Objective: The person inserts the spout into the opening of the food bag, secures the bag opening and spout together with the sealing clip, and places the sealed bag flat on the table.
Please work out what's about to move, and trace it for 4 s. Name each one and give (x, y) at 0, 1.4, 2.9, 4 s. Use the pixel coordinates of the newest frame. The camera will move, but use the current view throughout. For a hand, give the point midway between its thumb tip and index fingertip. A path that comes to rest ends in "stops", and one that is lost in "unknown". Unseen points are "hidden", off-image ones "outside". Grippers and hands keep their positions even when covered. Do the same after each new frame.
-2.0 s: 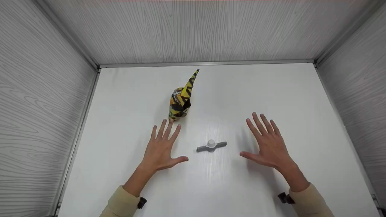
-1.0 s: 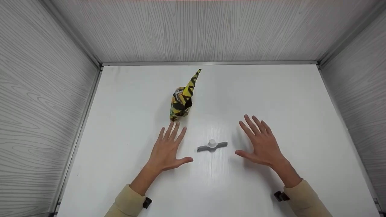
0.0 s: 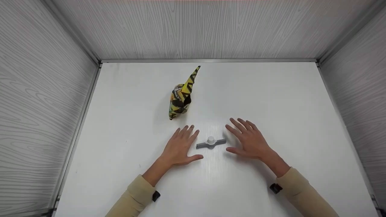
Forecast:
gray sealing clip: (211, 145) (211, 145) (211, 145) (212, 136)
white plastic spout: (210, 140) (210, 140) (210, 140) (212, 132)

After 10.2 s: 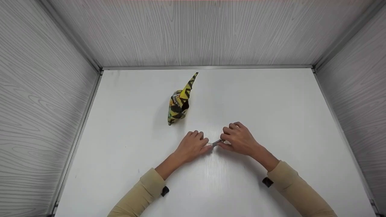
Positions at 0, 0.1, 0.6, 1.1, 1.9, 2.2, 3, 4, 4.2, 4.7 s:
white plastic spout: (209, 144) (209, 144) (208, 143) (207, 142) (205, 142) (204, 141) stops
left hand: (205, 141) (205, 141) (204, 141) (203, 139) (200, 138) stops

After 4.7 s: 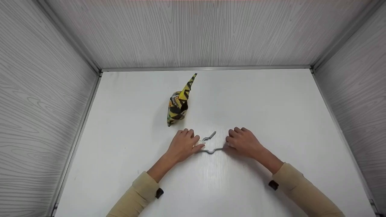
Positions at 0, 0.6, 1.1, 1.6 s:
right hand: (226, 139) (223, 131) (218, 117) (210, 109)

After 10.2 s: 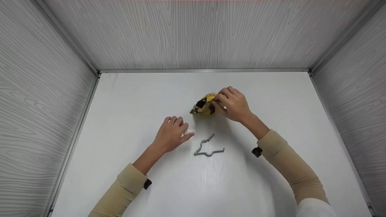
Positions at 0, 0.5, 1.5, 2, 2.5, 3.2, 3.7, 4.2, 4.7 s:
white plastic spout: (190, 131) (190, 124) (194, 108) (197, 104) stops
left hand: (186, 128) (186, 121) (189, 105) (192, 101) stops

